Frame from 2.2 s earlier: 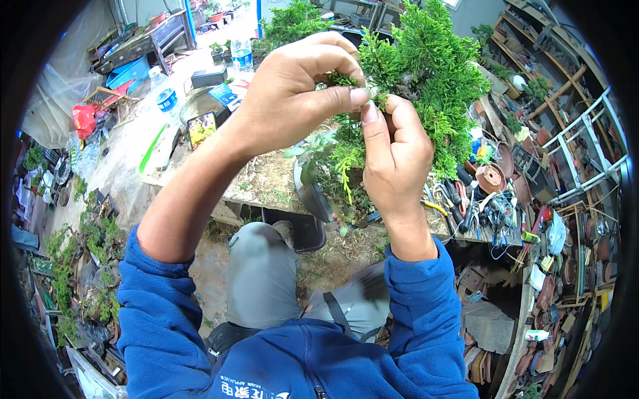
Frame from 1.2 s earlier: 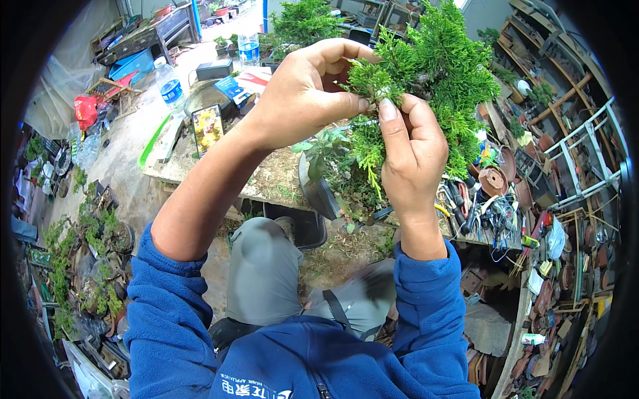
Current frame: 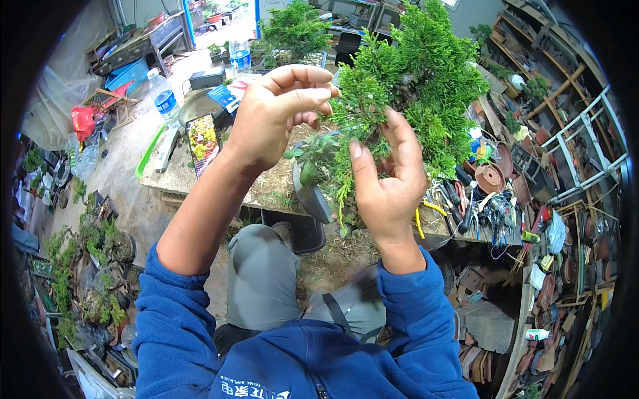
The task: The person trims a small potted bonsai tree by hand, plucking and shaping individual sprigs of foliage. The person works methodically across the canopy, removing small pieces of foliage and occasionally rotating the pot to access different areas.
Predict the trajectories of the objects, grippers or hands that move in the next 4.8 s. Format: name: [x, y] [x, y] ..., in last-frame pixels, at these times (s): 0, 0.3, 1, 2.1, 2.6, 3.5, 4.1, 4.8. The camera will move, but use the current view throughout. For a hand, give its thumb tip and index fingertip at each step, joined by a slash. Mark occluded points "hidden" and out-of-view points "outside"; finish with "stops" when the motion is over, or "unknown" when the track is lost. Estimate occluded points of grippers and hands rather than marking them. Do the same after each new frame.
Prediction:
bonsai tree in dark rectangular pot: [399, 108] [400, 111] [408, 113] [411, 113] [412, 114] [411, 116] [393, 120] [392, 134]
left hand: [321, 95]/[327, 78] [350, 126]/[353, 104] [354, 114]/[357, 107] [340, 110]/[375, 86] [347, 121]/[349, 102] [358, 109]/[347, 93] [316, 99]/[307, 117] [351, 131]/[356, 132]
right hand: [351, 146]/[387, 108] [354, 154]/[389, 119] [355, 153]/[386, 119] [353, 153]/[376, 121] [351, 150]/[376, 118] [349, 152]/[378, 119] [359, 153]/[387, 117] [366, 190]/[394, 163]

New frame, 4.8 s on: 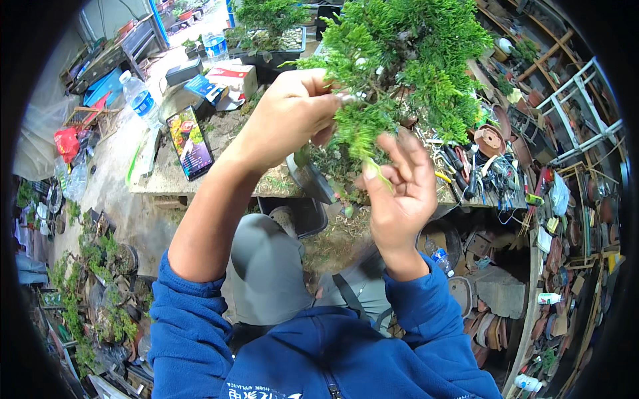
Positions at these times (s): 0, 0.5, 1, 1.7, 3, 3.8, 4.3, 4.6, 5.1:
bonsai tree in dark rectangular pot: [391, 98] [386, 90] [398, 90] [384, 88] [353, 103] stops
left hand: [344, 100]/[350, 101] [301, 163]/[298, 178] [348, 175]/[342, 199] [310, 147]/[307, 165] [215, 352]/[222, 348] [224, 349]/[230, 338] [226, 345]/[234, 339] [224, 344]/[231, 341] [224, 345]/[228, 342]
right hand: [368, 163]/[395, 130] [401, 171]/[405, 163] [413, 161]/[415, 154] [400, 171]/[400, 169] [536, 374]/[557, 355] outside [245, 375]/[239, 370] [240, 375]/[234, 369] [236, 365]/[235, 360]

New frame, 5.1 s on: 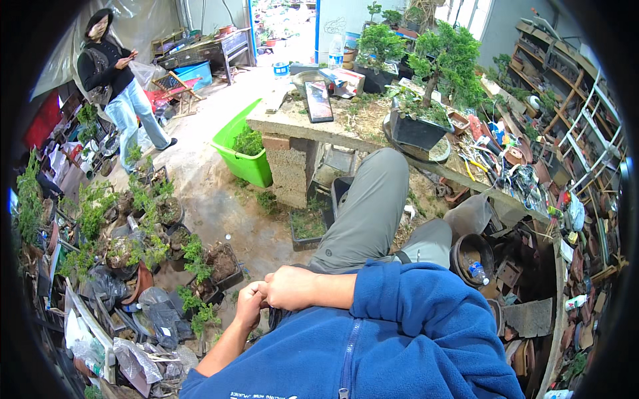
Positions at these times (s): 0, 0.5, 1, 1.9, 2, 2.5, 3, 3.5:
left hand: [265, 288]/[271, 288] [275, 293]/[271, 287] [298, 295]/[286, 280] [292, 279]/[288, 276] [292, 277]/[288, 274] [293, 272]/[291, 271] [296, 271]/[295, 266] [301, 274]/[303, 270]
right hand: [278, 302]/[278, 297] [280, 281]/[285, 275] [326, 262]/[334, 259] [336, 267]/[345, 266] [344, 268]/[354, 269] [324, 305]/[319, 299] [324, 297]/[320, 290] [330, 268]/[322, 269]

